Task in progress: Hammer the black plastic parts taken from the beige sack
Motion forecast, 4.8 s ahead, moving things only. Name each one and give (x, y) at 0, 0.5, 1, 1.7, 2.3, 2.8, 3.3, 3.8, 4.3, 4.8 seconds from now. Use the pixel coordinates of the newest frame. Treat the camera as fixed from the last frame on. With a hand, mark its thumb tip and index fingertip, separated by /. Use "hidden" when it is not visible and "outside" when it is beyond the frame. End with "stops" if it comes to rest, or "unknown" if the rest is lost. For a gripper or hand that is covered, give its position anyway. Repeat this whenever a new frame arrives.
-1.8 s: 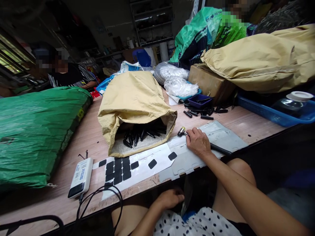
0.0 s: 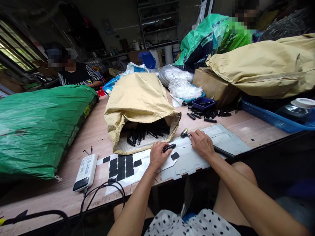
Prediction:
small hammer with black handle: (208, 144) (196, 154) (194, 161) (212, 148) stops
black plastic part: (169, 147) (169, 148) (167, 148) (169, 148) (182, 167) hidden hidden hidden hidden hidden
black plastic part: hidden hidden hidden hidden hidden hidden hidden hidden (150, 136) (168, 148)
left hand: (170, 150)/(170, 147) (170, 150)/(170, 146) (170, 150)/(170, 147) (170, 151)/(170, 147) (181, 170)/(184, 168) unknown
right hand: (191, 137)/(190, 134) (183, 146)/(179, 140) (177, 150)/(173, 145) (195, 138)/(193, 134) stops

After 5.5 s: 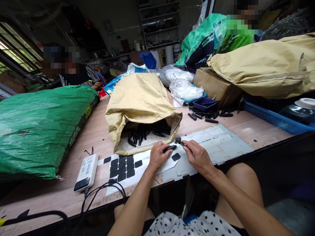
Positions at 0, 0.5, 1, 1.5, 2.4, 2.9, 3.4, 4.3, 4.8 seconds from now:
small hammer with black handle: (199, 157) (195, 162) (213, 149) (212, 148) (212, 148) (212, 148) (212, 148) (212, 148) (199, 156)
black plastic part: hidden hidden hidden hidden hidden hidden (129, 138) (170, 148) (170, 149)
right hand: (186, 146)/(180, 142) (178, 151)/(174, 146) (194, 139)/(191, 136) (193, 139)/(193, 136) (193, 139)/(193, 136) (194, 139)/(193, 137) (193, 139)/(193, 136) (193, 138)/(193, 136) (186, 146)/(182, 141)

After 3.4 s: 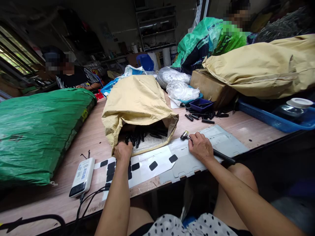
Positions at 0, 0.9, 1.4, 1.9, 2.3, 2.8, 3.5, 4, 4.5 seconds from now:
small hammer with black handle: (209, 149) (209, 149) (196, 158) (193, 161) (202, 155) (208, 148) stops
black plastic part: (127, 141) (168, 150) (167, 150) (166, 150) (167, 150) (167, 151) (171, 158) hidden hidden
left hand: (130, 142)/(127, 146) (168, 152)/(167, 149) (168, 153)/(168, 149) (168, 152)/(168, 150) (168, 153)/(167, 150) (168, 153)/(167, 150) (172, 160)/(175, 159) unknown
right hand: (190, 140)/(190, 137) (190, 140)/(190, 137) (183, 147)/(179, 142) (176, 151)/(172, 145) (184, 144)/(180, 138) (190, 138)/(189, 135) stops

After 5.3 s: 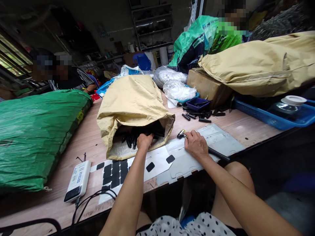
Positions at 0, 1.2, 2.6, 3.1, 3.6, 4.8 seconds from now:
small hammer with black handle: (204, 147) (205, 147) (192, 163) (204, 149) stops
left hand: (153, 135)/(152, 141) (167, 153)/(165, 150) (165, 154)/(165, 151) (165, 155)/(165, 151) (166, 154)/(165, 152) (184, 200)/(184, 200)
right hand: (187, 138)/(186, 136) (187, 139)/(186, 136) (173, 151)/(170, 148) (186, 139)/(184, 136) stops

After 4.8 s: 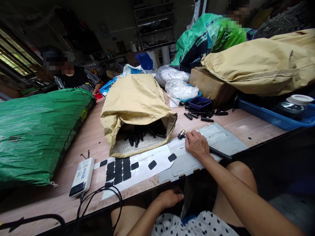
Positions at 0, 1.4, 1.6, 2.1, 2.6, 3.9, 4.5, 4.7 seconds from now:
small hammer with black handle: (205, 147) (206, 146) (205, 147) (200, 153) (196, 161) (204, 147) stops
black plastic part: hidden (166, 146) (166, 149) (167, 150) (167, 149) (180, 175) hidden hidden
left hand: (186, 198)/(185, 198) (167, 149)/(166, 146) (168, 152)/(168, 149) (168, 153)/(168, 149) (168, 152)/(168, 149) (181, 179)/(182, 176) (179, 189)/(180, 188) (190, 208)/(189, 206)
right hand: (187, 138)/(187, 135) (187, 138)/(187, 136) (187, 138)/(187, 135) (185, 141)/(181, 135) (177, 149)/(172, 144) (188, 138)/(187, 135) stops

